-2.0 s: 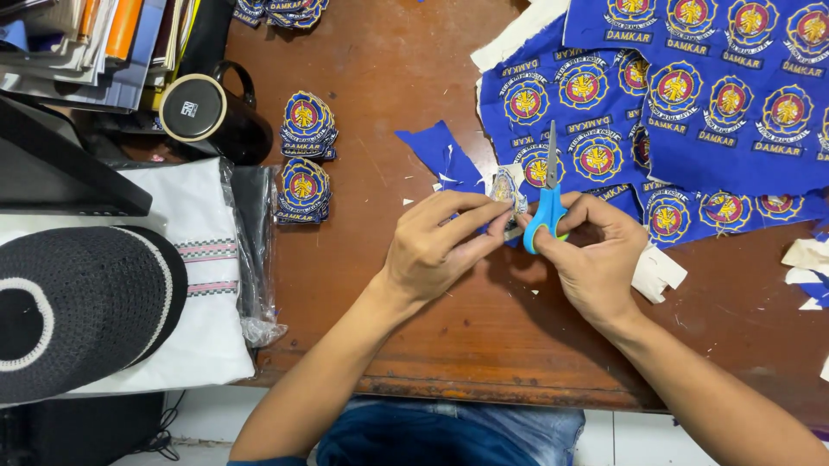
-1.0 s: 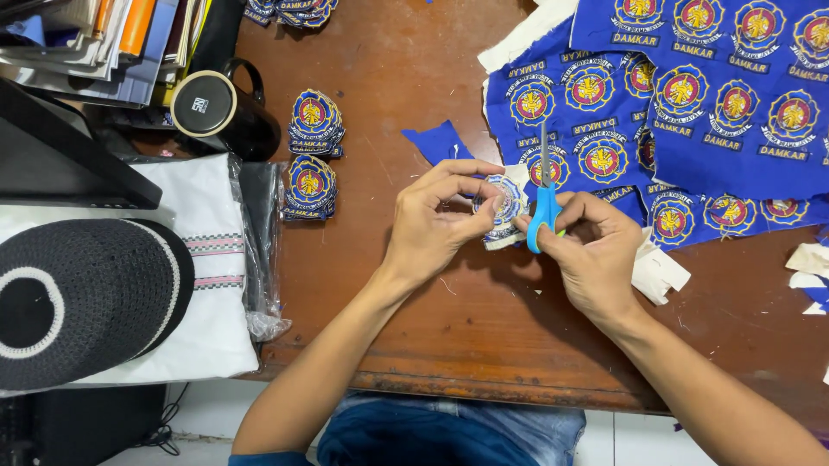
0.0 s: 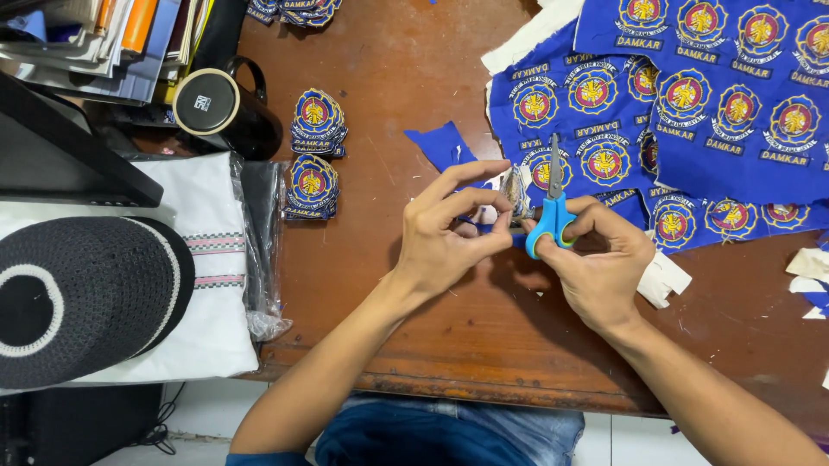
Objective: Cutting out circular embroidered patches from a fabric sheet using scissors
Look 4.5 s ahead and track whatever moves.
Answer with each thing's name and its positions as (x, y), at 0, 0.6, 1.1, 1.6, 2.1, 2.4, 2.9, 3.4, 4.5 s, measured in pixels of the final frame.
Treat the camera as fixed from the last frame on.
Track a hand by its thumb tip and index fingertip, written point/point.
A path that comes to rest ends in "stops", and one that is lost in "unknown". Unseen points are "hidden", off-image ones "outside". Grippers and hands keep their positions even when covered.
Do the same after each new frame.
blue-handled scissors: (556, 201) (554, 203) (511, 243) (519, 234) (523, 234) (564, 211) (570, 191) (573, 196) (532, 241)
round embroidered patch: (517, 194) (505, 197) (455, 160) (464, 165) (467, 166) (475, 173) (517, 202) (521, 196) (478, 166)
left hand: (507, 214)/(507, 209) (506, 216)/(500, 204) (461, 176)/(455, 167) (466, 182)/(459, 170) (469, 183)/(462, 172) (473, 186)/(467, 175) (510, 218)/(508, 202) (517, 217)/(521, 210) (477, 188)/(472, 179)
right hand: (534, 233)/(560, 243) (534, 233)/(563, 246) (517, 280)/(521, 295) (533, 264)/(530, 290) (540, 261)/(534, 293) (547, 252)/(563, 265) (540, 220)/(575, 238) (542, 224)/(574, 247) (555, 271)/(547, 303)

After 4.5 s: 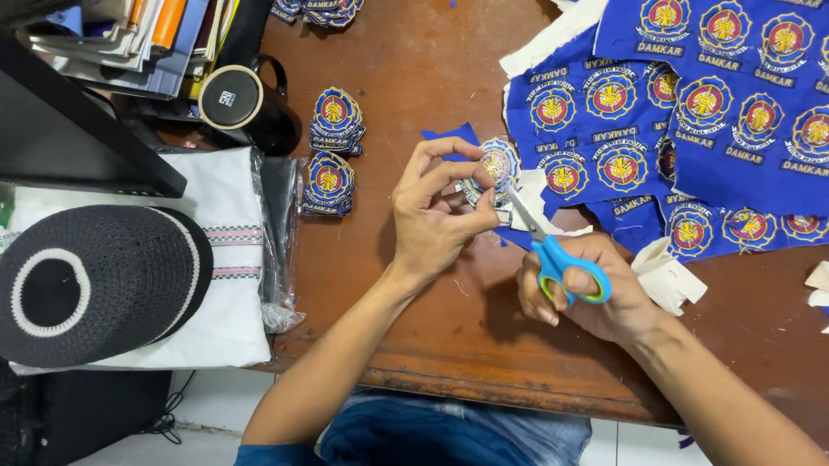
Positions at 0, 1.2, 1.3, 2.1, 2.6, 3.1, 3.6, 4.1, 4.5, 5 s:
blue-handled scissors: (547, 245) (587, 193) (578, 190) (598, 182) (581, 191) (593, 193) (592, 200) (592, 201) (614, 188) (605, 189)
round embroidered patch: (495, 168) (515, 186) (533, 200) (544, 193) (537, 193) (555, 184) (552, 191) (541, 193) (562, 179) (552, 186)
left hand: (492, 190)/(488, 181) (507, 202)/(501, 194) (527, 218)/(521, 211) (514, 235)/(512, 180) (518, 219)/(513, 170) (525, 214)/(530, 204) (527, 214)/(533, 215) (516, 217)/(515, 210) (471, 222)/(481, 213) (502, 213)/(508, 194)
right hand: (569, 274)/(559, 306) (559, 226)/(574, 248) (550, 222)/(576, 243) (563, 208)/(595, 237) (545, 219)/(582, 242) (559, 222)/(585, 248) (555, 227)/(582, 251) (558, 228)/(585, 251) (569, 214)/(601, 244) (567, 216)/(599, 240)

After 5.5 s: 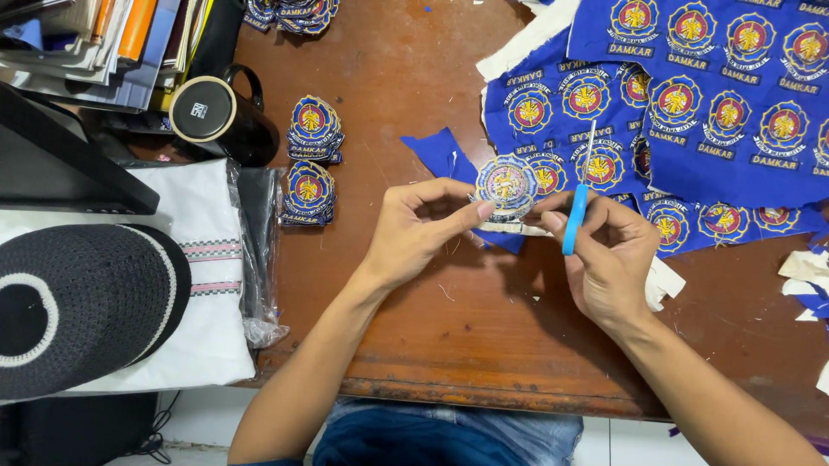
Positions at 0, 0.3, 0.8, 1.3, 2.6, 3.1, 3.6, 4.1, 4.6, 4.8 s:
blue-handled scissors: (582, 189) (575, 194) (535, 211) (502, 253) (491, 266) (497, 264) (504, 259) (503, 258) (512, 250) (501, 257)
round embroidered patch: (506, 189) (509, 200) (471, 173) (452, 172) (447, 197) (432, 176) stops
left hand: (488, 208)/(486, 201) (501, 223)/(497, 211) (476, 200)/(475, 192) (440, 201)/(434, 185) (441, 219)/(439, 202) (438, 199)/(434, 181) (431, 184)/(420, 185) (437, 189)/(429, 192) (432, 183)/(429, 183) (431, 183)/(432, 180)
right hand: (543, 217)/(574, 244) (535, 225)/(574, 250) (516, 249)/(542, 251) (498, 304)/(517, 296) (497, 316)/(523, 307) (500, 315)/(522, 308) (502, 309)/(523, 303) (504, 306)/(527, 302) (511, 294)/(535, 294) (504, 309)/(533, 303)

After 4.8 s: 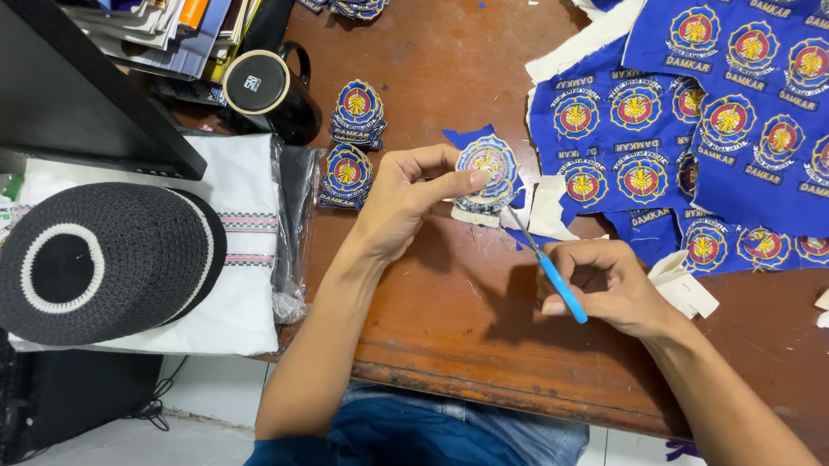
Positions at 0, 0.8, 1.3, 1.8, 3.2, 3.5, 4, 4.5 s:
blue-handled scissors: (541, 258) (550, 262) (580, 219) (604, 203) (550, 235) (542, 231) stops
round embroidered patch: (487, 172) (497, 185) (544, 213) (525, 191) (481, 177) (468, 167) stops
left hand: (482, 176)/(480, 174) (499, 189)/(499, 179) (549, 219)/(544, 208) (523, 201)/(516, 190) (491, 176)/(475, 175) (480, 167)/(463, 168) stops
right hand: (541, 309)/(570, 306) (531, 316)/(567, 302) (548, 250)/(589, 262) (570, 231)/(604, 256) (541, 266)/(561, 264) (537, 255)/(567, 257) (541, 247)/(573, 258) (541, 246)/(571, 257)

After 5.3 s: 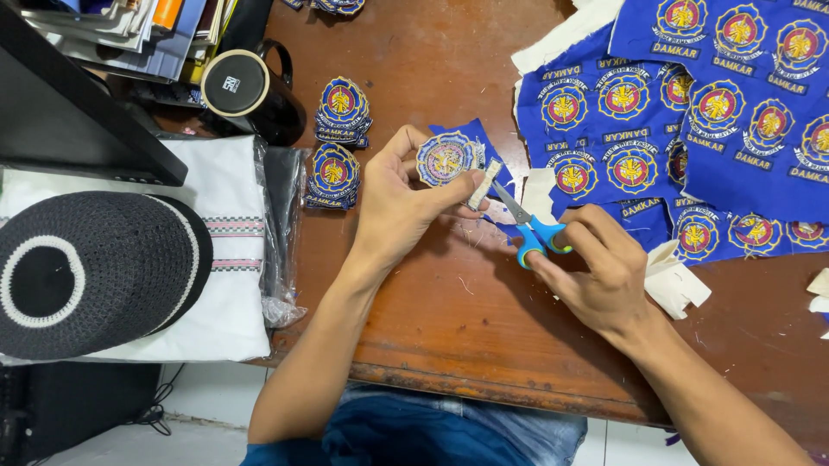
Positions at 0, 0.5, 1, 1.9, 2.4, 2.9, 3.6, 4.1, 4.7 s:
blue-handled scissors: (528, 224) (527, 224) (527, 224) (527, 225) (526, 224) (525, 226) (525, 229) (552, 218) (551, 217)
left hand: (485, 174)/(452, 160) (476, 175)/(445, 158) (477, 174)/(442, 154) (479, 178)/(448, 158) (481, 180)/(450, 159) (474, 178)/(445, 158) (478, 184)/(449, 157) (471, 179)/(446, 154) (480, 177)/(463, 146)
right hand: (528, 243)/(562, 251) (529, 242)/(563, 252) (527, 244)/(561, 251) (527, 245)/(563, 254) (528, 244)/(561, 256) (528, 244)/(561, 254) (526, 245)/(562, 259) (544, 238)/(577, 254) (540, 241)/(572, 257)

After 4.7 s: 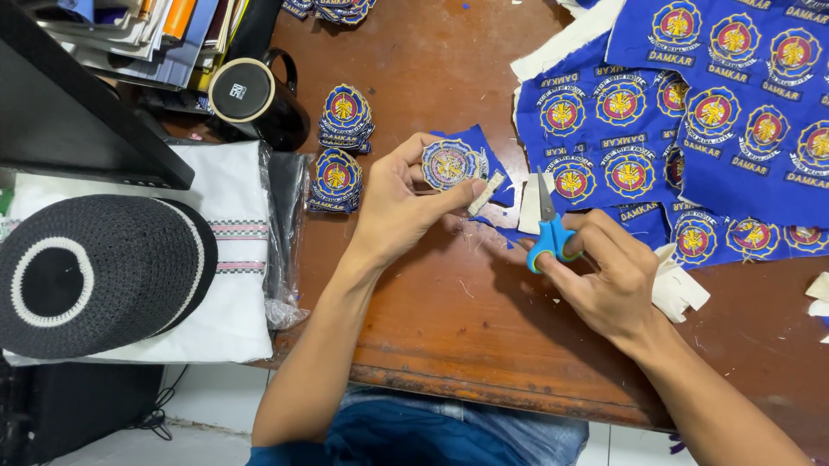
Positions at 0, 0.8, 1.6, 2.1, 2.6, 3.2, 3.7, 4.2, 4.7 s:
blue-handled scissors: (549, 221) (531, 225) (526, 228) (521, 232) (514, 239) (512, 241) (513, 242) (516, 237) (510, 244)
left hand: (479, 182)/(462, 152) (460, 179)/(472, 160) (479, 193)/(470, 157) (474, 191)/(465, 154) (470, 200)/(469, 168) (460, 210)/(463, 183) stops
right hand: (539, 245)/(570, 260) (534, 247)/(564, 258) (524, 251)/(562, 262) (526, 255)/(562, 260) (522, 261)/(558, 264) (524, 258)/(559, 265) (526, 256)/(560, 266) (523, 256)/(560, 259) (516, 264)/(555, 264)

